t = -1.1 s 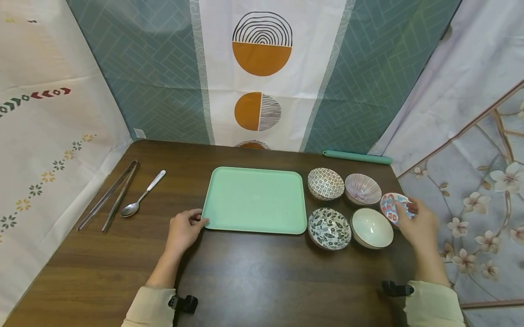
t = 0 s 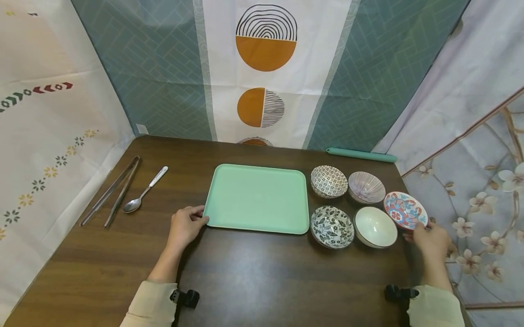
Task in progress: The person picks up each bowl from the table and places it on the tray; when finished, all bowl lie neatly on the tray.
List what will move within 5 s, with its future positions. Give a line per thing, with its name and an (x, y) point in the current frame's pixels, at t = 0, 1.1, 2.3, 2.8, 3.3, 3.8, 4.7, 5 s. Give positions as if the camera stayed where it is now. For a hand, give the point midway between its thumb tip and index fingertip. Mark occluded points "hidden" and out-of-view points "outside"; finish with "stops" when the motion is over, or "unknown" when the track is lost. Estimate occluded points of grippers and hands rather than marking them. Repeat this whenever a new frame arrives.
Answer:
red and blue floral bowl: hidden (385, 180) (298, 166) (270, 167) (245, 171) (227, 170) stops

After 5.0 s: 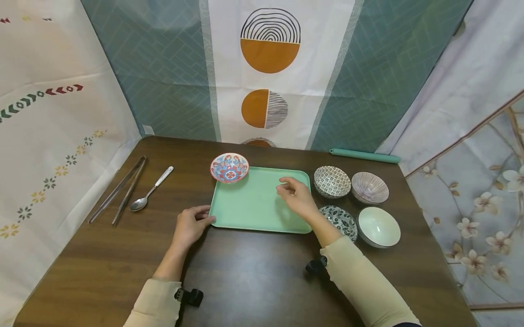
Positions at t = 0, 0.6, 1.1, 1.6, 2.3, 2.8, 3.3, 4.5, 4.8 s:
cream bowl with dark rim: (379, 227) (379, 227) (379, 227) (379, 227) (380, 227) (382, 210) (344, 197) (263, 195) (251, 198)
right hand: (276, 184) (321, 195) (377, 205) (404, 218) (397, 230) (397, 214) (360, 196) (276, 195) (263, 198)

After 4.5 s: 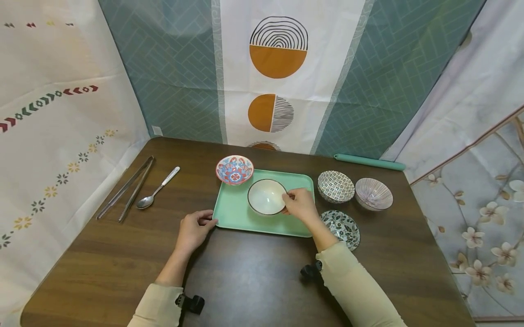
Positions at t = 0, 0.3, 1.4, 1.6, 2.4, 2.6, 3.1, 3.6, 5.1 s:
cream bowl with dark rim: (267, 197) (255, 200) (228, 203) stops
purple striped bowl: (373, 194) (373, 194) (373, 194) (373, 194) (373, 194) (373, 194) (373, 195) (377, 189) (303, 176)
right hand: (279, 197) (267, 200) (260, 196) (281, 186) (391, 180) (395, 188) (389, 199) (392, 196) (316, 177)

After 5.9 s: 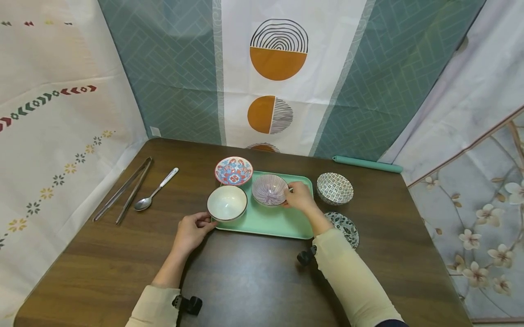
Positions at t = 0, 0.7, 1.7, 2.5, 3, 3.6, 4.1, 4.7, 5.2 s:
lattice patterned bowl: (335, 189) (335, 189) (335, 189) (336, 187) (336, 178) (320, 166) (306, 173) (301, 177) (302, 177)
right hand: (281, 191) (306, 174) (350, 186) (350, 188) (350, 178) (334, 166) (318, 174) (316, 175) (331, 177)

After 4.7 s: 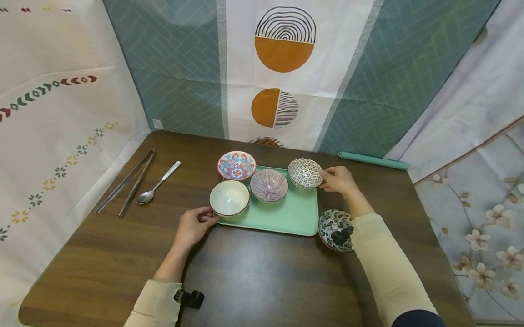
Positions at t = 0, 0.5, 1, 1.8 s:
right hand: (320, 172) (336, 174) (346, 192) (346, 222)

